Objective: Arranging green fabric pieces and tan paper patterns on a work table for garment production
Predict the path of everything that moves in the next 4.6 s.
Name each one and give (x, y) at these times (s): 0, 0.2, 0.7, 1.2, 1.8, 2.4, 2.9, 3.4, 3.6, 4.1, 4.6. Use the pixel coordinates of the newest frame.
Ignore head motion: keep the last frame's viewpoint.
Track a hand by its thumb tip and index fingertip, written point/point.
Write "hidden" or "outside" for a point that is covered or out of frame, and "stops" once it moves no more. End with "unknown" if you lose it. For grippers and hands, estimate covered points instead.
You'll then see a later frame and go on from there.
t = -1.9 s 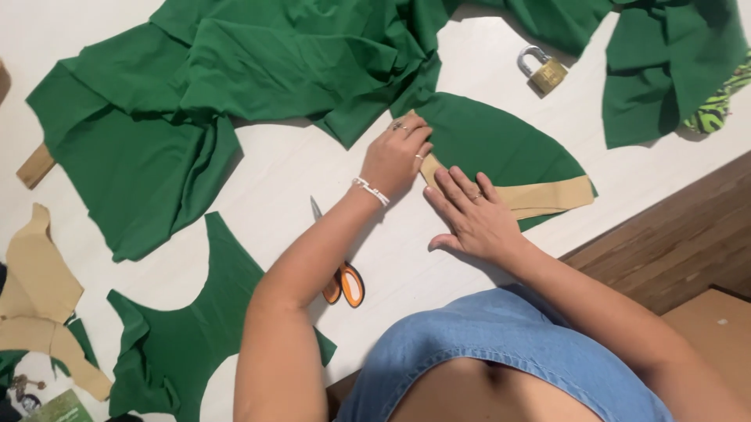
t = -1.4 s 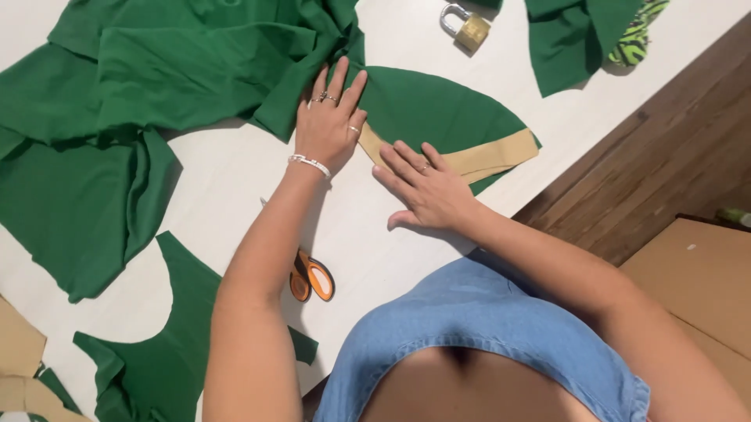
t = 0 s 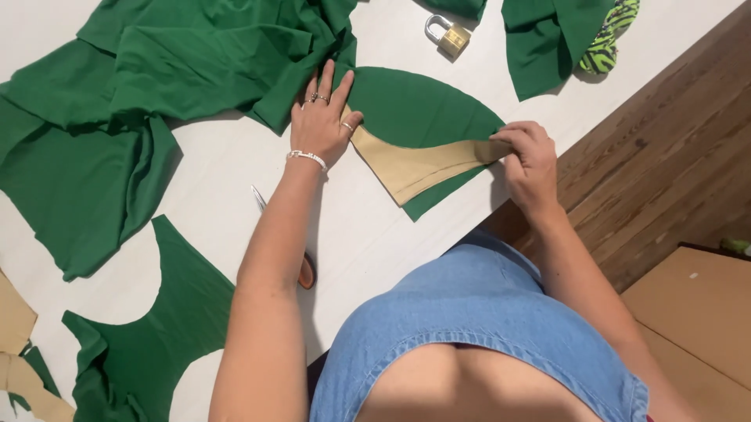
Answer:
left hand: (358, 114)/(349, 74) (358, 115)/(348, 75) (357, 113)/(349, 73) (358, 113)/(349, 73) (359, 106)/(348, 69) (360, 106)/(347, 70) (333, 108)/(340, 83) (361, 140)/(361, 134) (367, 150)/(360, 135) (375, 151)/(359, 132) (378, 155)/(358, 133)
right hand: (514, 157)/(495, 143) (503, 147)/(498, 138) (502, 140)/(514, 145) (502, 138)/(517, 138) (504, 135)/(516, 138) (417, 178)/(425, 137) (437, 141)/(444, 150) (435, 151)/(438, 150) (433, 149)/(438, 147) (428, 146)/(434, 146) (425, 152)/(438, 147)

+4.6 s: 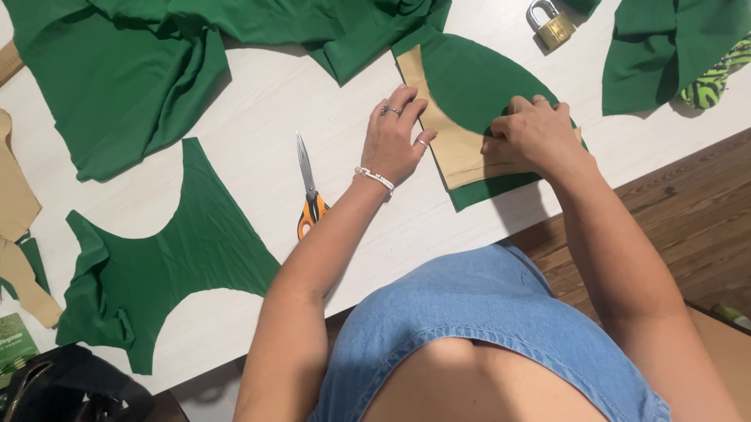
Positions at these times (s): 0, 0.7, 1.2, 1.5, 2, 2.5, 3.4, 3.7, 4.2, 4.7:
folded green fabric piece with curved edge: (481, 84) (481, 84) (481, 84) (481, 84) (481, 84) (481, 84) (494, 90) (495, 89) (499, 90) (496, 96)
left hand: (438, 133)/(424, 104) (450, 156)/(424, 105) (452, 157)/(424, 105) (444, 155)/(423, 103) (451, 157)/(423, 105) (450, 158)/(422, 105) (450, 157)/(424, 103) (450, 153)/(423, 103) (448, 149)/(424, 101) (443, 150)/(434, 100)
right hand: (488, 142)/(501, 141) (449, 179)/(447, 161) (516, 166)/(524, 150) (600, 159)/(598, 154) (554, 189)/(543, 169) (566, 181)/(553, 172) (591, 140)/(589, 148) (590, 148)/(595, 146) (583, 154)/(592, 144) (581, 147)/(599, 133)

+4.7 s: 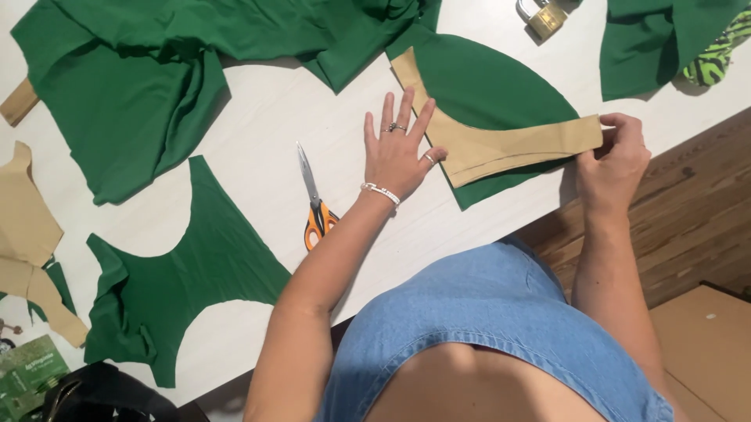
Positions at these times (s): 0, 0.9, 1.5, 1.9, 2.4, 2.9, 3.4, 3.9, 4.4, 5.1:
tan paper pattern piece: (467, 149) (464, 150) (456, 141) (462, 148) (452, 135) (459, 145) (466, 141) stops
right hand: (586, 136)/(603, 121) (445, 81)/(433, 73) (439, 63)/(417, 45) (444, 71)/(436, 52) (414, 62)/(427, 60) (419, 70)/(432, 65) (480, 207)/(487, 156) (571, 184)/(566, 173) (604, 143)/(605, 146) (596, 142)/(602, 141)

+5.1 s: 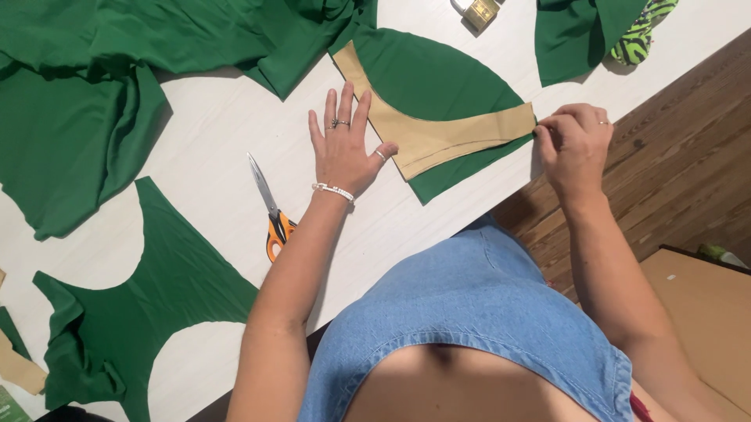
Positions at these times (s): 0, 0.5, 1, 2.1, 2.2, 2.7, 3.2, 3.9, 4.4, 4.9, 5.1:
left hand: (395, 143)/(368, 92) (392, 142)/(366, 92) (394, 142)/(366, 91) (473, 158)/(479, 131) (476, 159)/(481, 129) (510, 151)/(514, 124) (506, 132)/(513, 135) (507, 128)/(512, 130) (502, 129)/(514, 131) (501, 129)/(523, 121) (503, 131)/(521, 118)
right hand: (541, 126)/(546, 124) (547, 130)/(550, 132) (550, 130)/(553, 135) (545, 129)/(540, 114) (542, 131)/(530, 106) (540, 132)/(522, 118) (657, 14)/(658, 11) (532, 162)/(535, 167) (496, 176)/(511, 175) (499, 171)/(511, 169) (496, 169)/(509, 169)

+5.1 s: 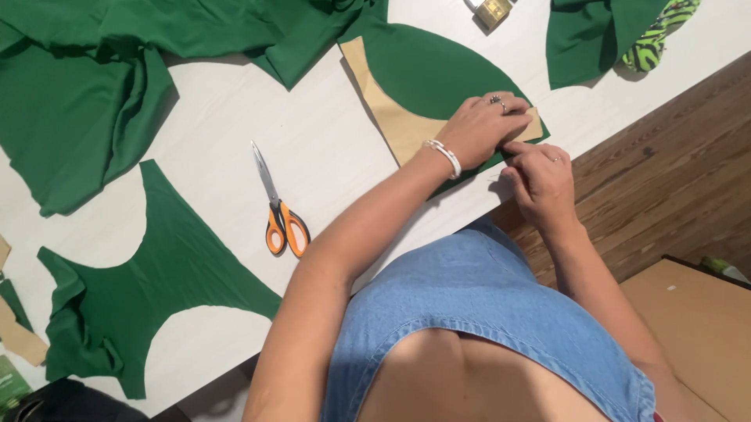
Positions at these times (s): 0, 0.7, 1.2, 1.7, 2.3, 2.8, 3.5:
tan paper pattern piece: (413, 132) (423, 142) (425, 143) (422, 139) stops
left hand: (507, 131)/(527, 119) (395, 141)/(410, 141) (405, 144)/(409, 150) (369, 105)/(374, 95) (361, 88)/(339, 68) (381, 116)/(380, 102) (399, 153)/(397, 145)

